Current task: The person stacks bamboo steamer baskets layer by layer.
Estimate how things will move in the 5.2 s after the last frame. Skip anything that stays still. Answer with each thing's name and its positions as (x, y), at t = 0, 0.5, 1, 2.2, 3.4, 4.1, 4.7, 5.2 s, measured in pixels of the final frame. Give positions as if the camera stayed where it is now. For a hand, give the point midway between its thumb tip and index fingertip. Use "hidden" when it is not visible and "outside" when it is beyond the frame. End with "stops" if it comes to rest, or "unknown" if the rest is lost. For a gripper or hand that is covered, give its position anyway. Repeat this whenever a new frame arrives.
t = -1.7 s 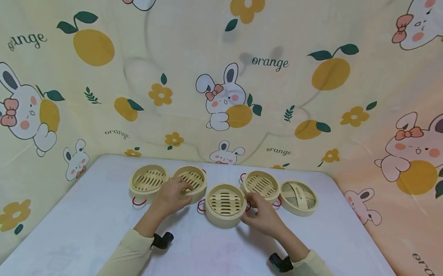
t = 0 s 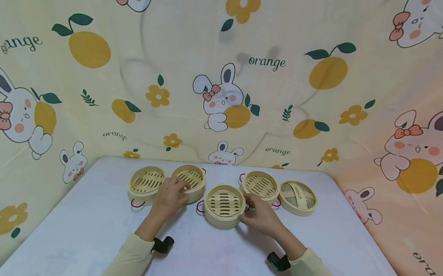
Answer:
bamboo steamer basket with red handles: (188, 182) (188, 179) (192, 176) (210, 183) (223, 193) (226, 196) stops
left hand: (191, 192) (191, 189) (195, 188) (209, 197) (221, 205) (226, 209) (228, 209) (217, 199)

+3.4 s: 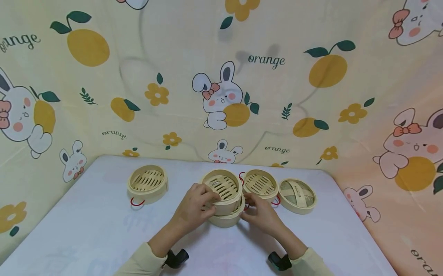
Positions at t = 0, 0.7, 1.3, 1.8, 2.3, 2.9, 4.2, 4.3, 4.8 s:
left hand: (221, 203) (226, 207) (228, 207) (217, 198) (190, 186) (170, 183) (161, 188) stops
right hand: (244, 204) (245, 204) (245, 203) (245, 200) (243, 196) stops

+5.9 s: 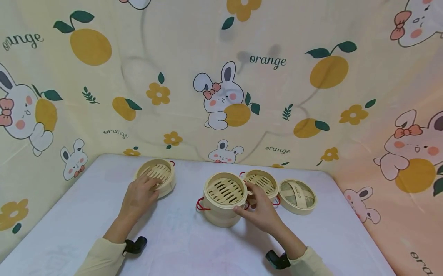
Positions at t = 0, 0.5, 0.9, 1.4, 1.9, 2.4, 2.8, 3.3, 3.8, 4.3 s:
bamboo steamer basket with red handles: (156, 179) (162, 176) (169, 175) (179, 171) (190, 170) (199, 170) (207, 172) (214, 174) (218, 178) (220, 180)
left hand: (163, 187) (170, 184) (175, 184) (184, 182) (194, 181) (201, 182) (210, 185) (216, 187) (219, 189) (222, 191)

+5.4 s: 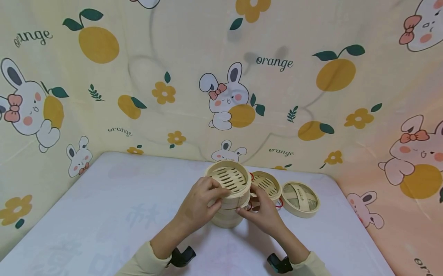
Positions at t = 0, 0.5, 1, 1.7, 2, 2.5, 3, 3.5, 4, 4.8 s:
bamboo steamer basket with red handles: (264, 189) (264, 189) (264, 189) (264, 189) (264, 189) (262, 189) (262, 189) (262, 189) (265, 183) (274, 170)
left hand: (229, 196) (231, 196) (232, 196) (224, 183) stops
right hand: (245, 196) (246, 196) (246, 197) (261, 195) (261, 197) (261, 198) (263, 197) (263, 196) (267, 189) (278, 175)

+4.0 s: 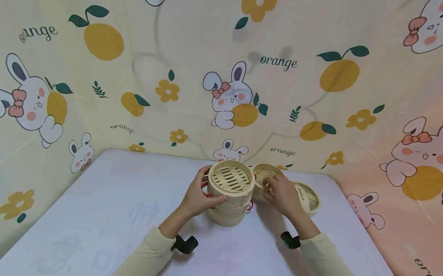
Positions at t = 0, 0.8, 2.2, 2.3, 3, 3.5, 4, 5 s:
bamboo steamer basket with red handles: (267, 182) (276, 169) (258, 161) (255, 162) (241, 168) (237, 170) stops
right hand: (269, 188) (280, 174) (269, 174) (267, 176) (255, 180) (251, 183) (249, 184) (247, 183)

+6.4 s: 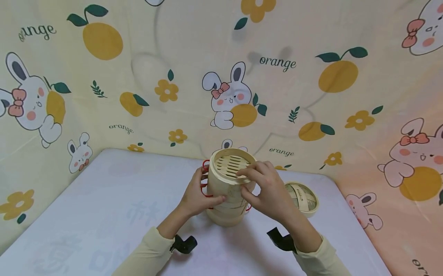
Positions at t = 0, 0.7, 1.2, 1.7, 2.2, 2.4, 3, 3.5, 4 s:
left hand: (222, 180) (218, 165) (225, 168) stops
right hand: (246, 182) (275, 180) (287, 191) (292, 201) (295, 206) stops

